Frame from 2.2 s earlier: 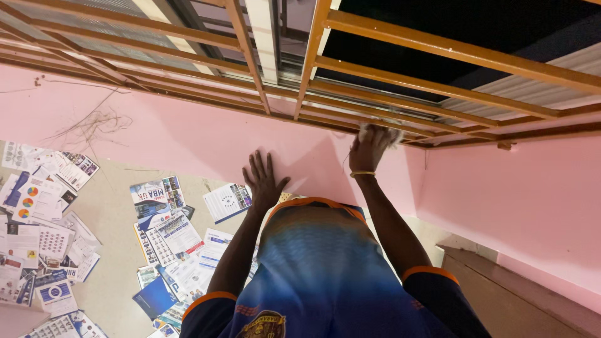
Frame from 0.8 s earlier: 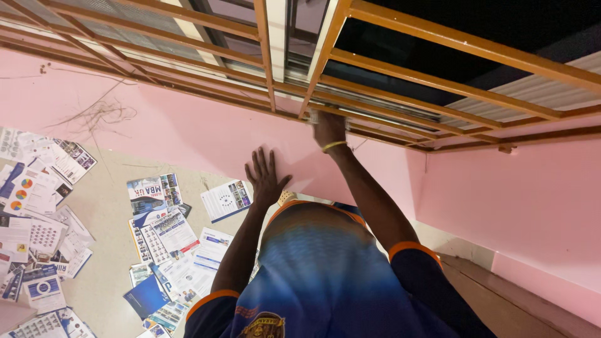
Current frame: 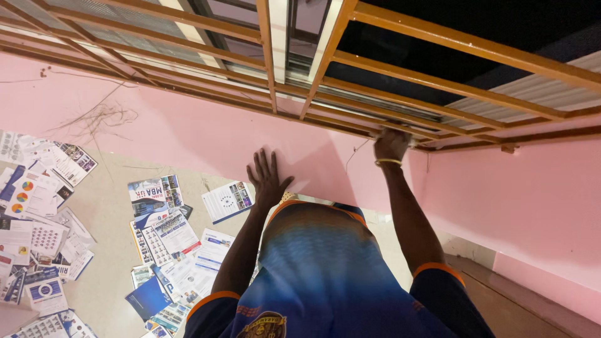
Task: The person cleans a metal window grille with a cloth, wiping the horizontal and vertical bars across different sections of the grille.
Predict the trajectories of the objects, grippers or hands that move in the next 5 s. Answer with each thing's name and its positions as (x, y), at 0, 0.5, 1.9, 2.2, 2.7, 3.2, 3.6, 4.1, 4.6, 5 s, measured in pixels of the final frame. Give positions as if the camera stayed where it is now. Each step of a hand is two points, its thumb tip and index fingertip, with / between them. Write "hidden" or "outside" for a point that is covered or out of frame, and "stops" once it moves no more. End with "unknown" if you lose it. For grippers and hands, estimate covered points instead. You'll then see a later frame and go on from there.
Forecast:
off-white frayed cleaning cloth: (396, 135) (317, 120) (397, 137) (335, 132) (318, 127) (305, 126) (305, 127) (369, 142) (391, 152) (401, 150)
right hand: (382, 138)/(385, 127) (315, 126)/(317, 114) (392, 146)/(396, 140) (335, 133)/(340, 126) (320, 136)/(323, 120) (304, 131)/(307, 116) (307, 134)/(310, 115) (367, 146)/(379, 128) (398, 158)/(401, 144) (422, 148)/(429, 144)

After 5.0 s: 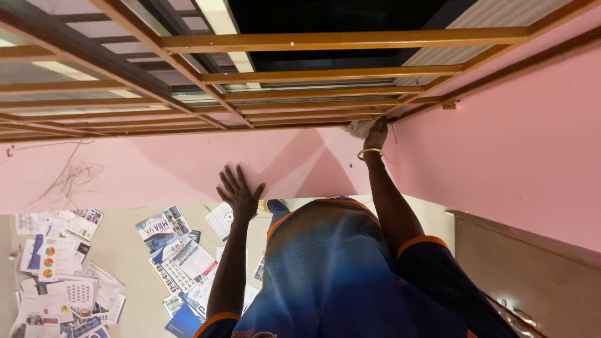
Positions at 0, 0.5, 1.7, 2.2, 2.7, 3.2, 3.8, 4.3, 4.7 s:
off-white frayed cleaning cloth: (361, 128) (366, 123) (370, 122) (389, 102) (390, 115) (385, 119) (384, 119) (402, 80) (409, 77)
left hand: (264, 184)/(236, 166) (263, 185)/(235, 167) (262, 181)/(233, 164) (259, 175)/(229, 158) (262, 177)/(232, 158) (259, 175)/(229, 157) (387, 122)/(383, 111) (399, 87)/(395, 87) (404, 82)/(402, 89)
right hand: (379, 119)/(385, 114) (371, 121)/(380, 120) (369, 121)/(378, 106) (382, 107)/(401, 102) (398, 122)/(399, 115) (393, 119)/(397, 118) (393, 152)/(394, 143) (388, 186)/(385, 170) (386, 190)/(378, 173)

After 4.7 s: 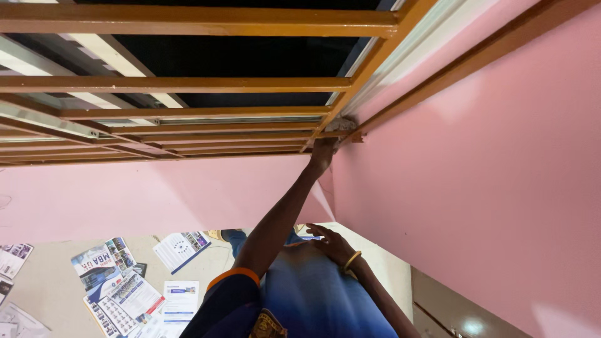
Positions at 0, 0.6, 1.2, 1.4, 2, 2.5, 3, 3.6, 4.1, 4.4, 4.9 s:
off-white frayed cleaning cloth: (340, 127) (333, 150) (357, 130) (364, 138) (400, 97) (430, 59) (510, 28) (453, 68) (371, 125) (383, 117) (382, 122)
left hand: (336, 132)/(335, 138) (325, 147)/(327, 138) (354, 149)/(348, 134) (363, 154)/(365, 131) (402, 107)/(408, 90) (428, 65)/(424, 41) (485, 57)/(486, 12) (446, 80)/(447, 45) (380, 135)/(365, 108) (396, 129)/(377, 101) (377, 121)/(377, 86)
right hand: (314, 243)/(308, 224) (316, 235)/(311, 219) (316, 219)/(310, 207) (313, 220)/(310, 211) (316, 221)/(313, 214) (313, 225)/(311, 218) (304, 227)/(302, 220) (307, 222)/(304, 214) (311, 228)/(308, 222) (307, 223)/(305, 216) (307, 218)/(306, 209)

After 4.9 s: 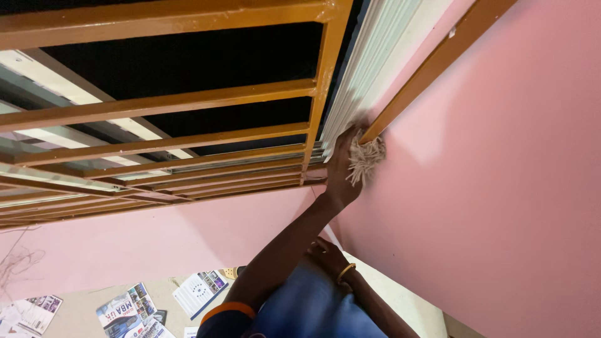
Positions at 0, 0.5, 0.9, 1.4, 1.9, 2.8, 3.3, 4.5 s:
off-white frayed cleaning cloth: (365, 156) (386, 136) (356, 166) (483, 55) (353, 167) (342, 95) (303, 138) (156, 132)
left hand: (362, 154)/(357, 124) (391, 144)/(373, 99) (362, 164)/(355, 139) (455, 86)/(448, 30) (361, 170)/(352, 143) (53, 149)/(72, 116) (85, 147)/(108, 119) (42, 170)/(33, 120)
right hand: (309, 250)/(308, 240) (309, 252)/(306, 243) (312, 252)/(309, 245) (312, 252)/(310, 242) (307, 252)/(304, 244) (341, 116)/(353, 91) (220, 160)/(245, 105) (59, 157)/(76, 136)

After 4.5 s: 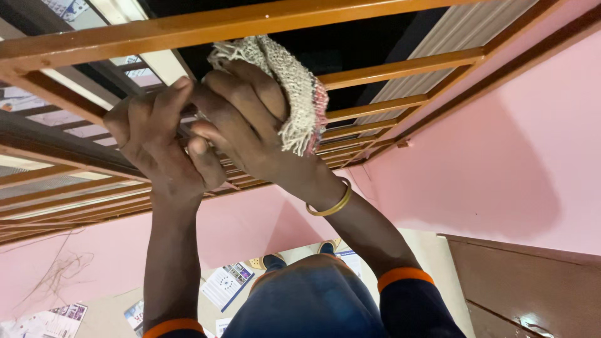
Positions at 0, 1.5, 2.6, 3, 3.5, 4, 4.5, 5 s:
off-white frayed cleaning cloth: (286, 89) (303, 126) (339, 130) (394, 121) (456, 62) (424, 94) (393, 131) (366, 150)
left hand: (195, 135)/(182, 84) (209, 129)/(203, 81) (215, 118)/(208, 96) (212, 110)/(214, 91) (215, 111)/(218, 91) (223, 108)/(221, 89) (221, 108)/(226, 85) (215, 107)/(214, 83)
right hand: (200, 123)/(212, 102) (225, 132)/(238, 128) (268, 132)/(288, 138) (383, 121)/(377, 115) (493, 80)/(483, 55) (449, 103)/(443, 81) (391, 138)/(399, 132) (362, 150)/(375, 142)

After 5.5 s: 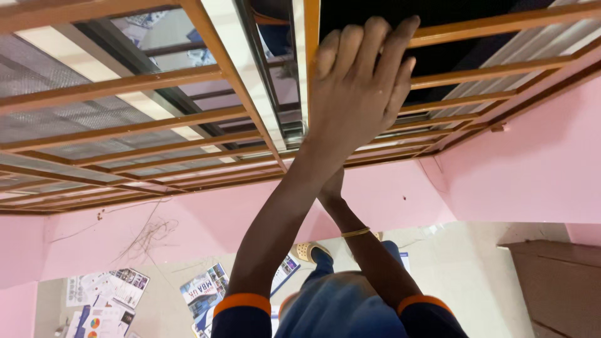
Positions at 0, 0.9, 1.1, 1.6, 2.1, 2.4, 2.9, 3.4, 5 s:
off-white frayed cleaning cloth: hidden hidden (346, 125) (286, 150) (325, 142) (340, 139) (371, 48) (345, 122) hidden
left hand: (407, 54)/(409, 12) (295, 258)/(297, 247) (251, 273)/(254, 264) (271, 241)/(274, 230) (279, 244)/(282, 234) (271, 245)/(273, 233) (266, 275)/(266, 266) (267, 259)/(267, 249) (281, 241)/(284, 232)
right hand: (319, 155)/(330, 140) (283, 41)/(289, 43) (300, 124)/(305, 129) (289, 145)/(290, 141) unknown

